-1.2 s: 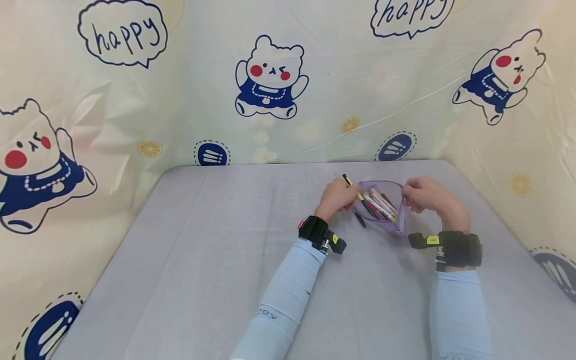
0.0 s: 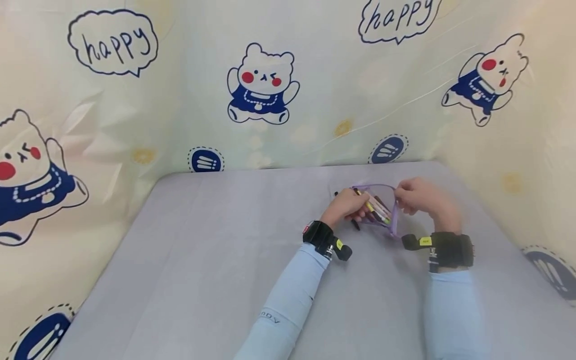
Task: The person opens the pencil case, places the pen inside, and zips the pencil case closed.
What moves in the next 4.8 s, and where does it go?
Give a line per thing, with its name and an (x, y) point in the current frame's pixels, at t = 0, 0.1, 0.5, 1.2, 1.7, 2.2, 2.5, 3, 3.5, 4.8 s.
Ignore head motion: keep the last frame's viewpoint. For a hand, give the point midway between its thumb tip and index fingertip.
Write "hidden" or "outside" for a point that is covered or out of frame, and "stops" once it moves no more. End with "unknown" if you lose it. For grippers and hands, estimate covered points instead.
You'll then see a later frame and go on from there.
purple mesh pencil case: (377, 209) (378, 210) (377, 210) (371, 209) (372, 209) (372, 210) (371, 210) (373, 210) (375, 211) (361, 212)
yellow pen with black tip: (366, 203) (369, 206) (373, 210) (355, 209) stops
white pen with black cap: (352, 220) (352, 220) (352, 220) (352, 220) (349, 218) (340, 218) (348, 202) (360, 204) hidden hidden
left hand: (358, 207) (358, 207) (360, 200) (336, 195) (332, 204) (329, 205) (332, 192) (346, 192) (361, 200) (358, 238)
right hand: (389, 199) (388, 200) (387, 198) (387, 199) (387, 199) (387, 199) (385, 198) (385, 199) (382, 200) (366, 203)

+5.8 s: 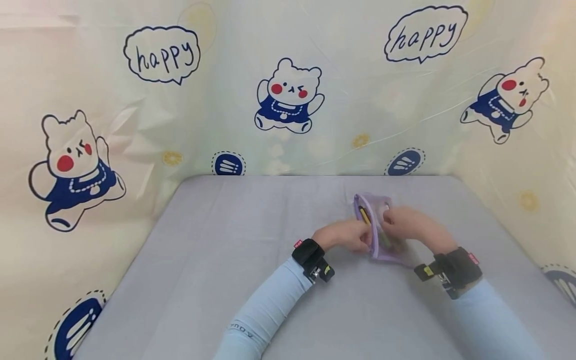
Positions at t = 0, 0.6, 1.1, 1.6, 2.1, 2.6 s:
left hand: (360, 249) (354, 248) (355, 243) (350, 236) (350, 219) (346, 204)
right hand: (377, 227) (367, 257) (373, 255) (372, 258) (372, 262) (371, 269)

